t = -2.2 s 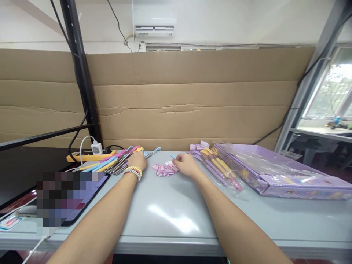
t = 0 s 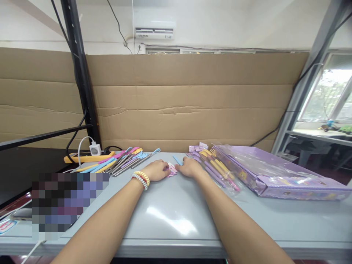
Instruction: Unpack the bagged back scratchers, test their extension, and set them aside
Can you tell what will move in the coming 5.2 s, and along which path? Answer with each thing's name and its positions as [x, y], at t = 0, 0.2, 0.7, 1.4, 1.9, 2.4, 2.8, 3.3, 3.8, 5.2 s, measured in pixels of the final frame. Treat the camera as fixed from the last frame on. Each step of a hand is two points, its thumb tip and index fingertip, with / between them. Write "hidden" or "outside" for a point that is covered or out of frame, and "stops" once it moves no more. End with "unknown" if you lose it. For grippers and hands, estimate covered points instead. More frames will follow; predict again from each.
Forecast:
yellow back scratcher: hidden hidden hidden hidden hidden hidden hidden [213, 160] [202, 151] [166, 150]
clear plastic bag with purple label: hidden hidden hidden hidden hidden hidden hidden [212, 159] [199, 149] [162, 148]
left hand: [170, 171]/[169, 170] [171, 171]/[169, 171] [170, 171]/[168, 171] [171, 171]/[168, 171] [171, 172]/[169, 171] [170, 171]/[169, 171] [170, 172]/[169, 171] [171, 172]/[169, 171] [173, 168]/[170, 166] [163, 144]/[164, 149]
right hand: [175, 166]/[183, 162] [175, 167]/[184, 164] [178, 169]/[183, 167] [203, 163]/[205, 160] [207, 163]/[208, 159] [206, 161]/[211, 159] [206, 162]/[213, 159] [210, 158]/[213, 157] [205, 152]/[202, 147] [174, 158]/[178, 163]

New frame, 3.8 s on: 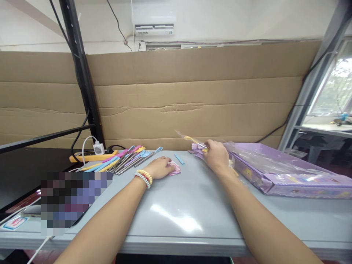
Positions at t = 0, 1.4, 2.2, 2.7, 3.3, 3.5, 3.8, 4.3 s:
yellow back scratcher: [205, 148] [168, 148] [160, 145] stops
clear plastic bag with purple label: [201, 147] [164, 146] [155, 144] stops
left hand: [175, 166]/[172, 164] [165, 143]/[166, 147] [160, 141]/[158, 145] [161, 140]/[158, 145] [165, 142]/[163, 147] stops
right hand: [208, 150]/[204, 145] [176, 156]/[180, 161] [185, 156]/[181, 156] [181, 155]/[179, 156] [181, 157]/[180, 160] [182, 157]/[182, 161] [183, 154]/[184, 157] [180, 157]/[182, 161]

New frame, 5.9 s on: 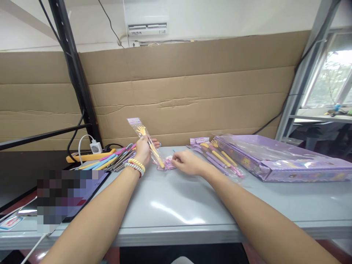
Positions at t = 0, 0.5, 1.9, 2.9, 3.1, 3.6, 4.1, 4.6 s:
yellow back scratcher: [151, 147] [157, 146] [172, 151] [187, 164] stops
clear plastic bag with purple label: [147, 142] [152, 141] hidden [171, 169] [172, 178] [180, 179] [176, 181] [168, 182]
right hand: [174, 162]/[177, 167] [171, 167]/[176, 170] [179, 163]/[182, 164] [183, 161]/[184, 156] [182, 157]/[181, 150] [184, 154]/[181, 143] [182, 146]/[181, 142] [187, 141]/[185, 146]

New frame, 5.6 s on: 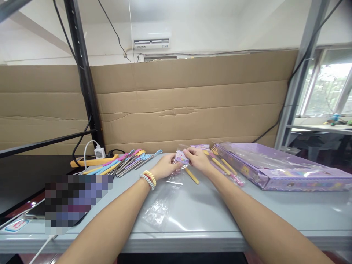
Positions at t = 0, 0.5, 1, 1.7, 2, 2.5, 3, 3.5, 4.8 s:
clear plastic bag with purple label: [166, 191] [181, 204] [184, 205] [173, 196] [169, 194] [163, 191] [158, 193] [157, 192] [155, 189]
left hand: [186, 164]/[183, 161] [184, 156]/[177, 167] [186, 165]/[179, 170] [185, 164]/[180, 169] [181, 159]/[177, 164] [176, 156]/[173, 161] [177, 158]/[175, 162] [173, 158]/[171, 153] [166, 154]/[171, 148]
right hand: [183, 150]/[186, 158] [182, 150]/[188, 159] [182, 152]/[186, 160] [186, 146]/[190, 158] [186, 147]/[189, 155] [180, 160]/[182, 156] [180, 161]/[181, 162] [179, 166]/[184, 169] [178, 177]/[180, 174]

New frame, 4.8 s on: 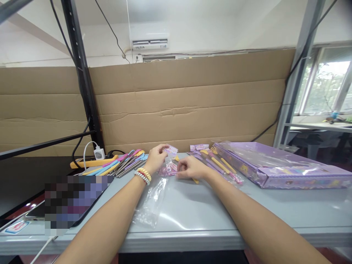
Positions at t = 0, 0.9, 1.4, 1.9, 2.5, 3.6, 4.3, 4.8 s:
clear plastic bag with purple label: [155, 189] [156, 193] [157, 195] [163, 196] [164, 197] [164, 194] [166, 192] [168, 192]
left hand: [166, 154]/[170, 148] [167, 157]/[172, 152] [170, 159]/[175, 156] [171, 160]/[175, 152] [172, 161]/[177, 156] [171, 161]/[175, 151] [172, 158]/[172, 147] [171, 158]/[172, 146]

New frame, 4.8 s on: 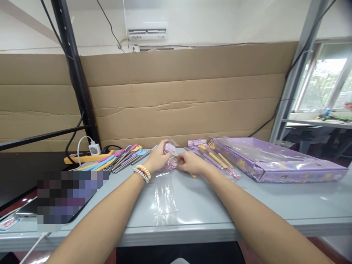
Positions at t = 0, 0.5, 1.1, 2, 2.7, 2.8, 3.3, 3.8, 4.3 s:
yellow back scratcher: [184, 166] [187, 164] [185, 147] [184, 150] [192, 141] [192, 141] [186, 146] stops
clear plastic bag with purple label: [165, 187] [165, 186] [164, 187] [171, 182] [180, 164] [180, 170] [171, 148] [167, 166] [171, 176]
left hand: [169, 153]/[170, 141] [169, 153]/[170, 142] [169, 155]/[170, 142] [170, 148]/[163, 137] [181, 158]/[178, 154] [181, 160]/[180, 157] [172, 146]/[165, 134] [170, 151]/[165, 143] [172, 154]/[168, 156]
right hand: [179, 167]/[179, 165] [188, 168]/[186, 164] [181, 146]/[186, 154] [178, 150]/[183, 158] [181, 148]/[191, 148] [181, 148]/[191, 149] [176, 152]/[187, 153] [182, 141]/[183, 153] [181, 140]/[184, 153]

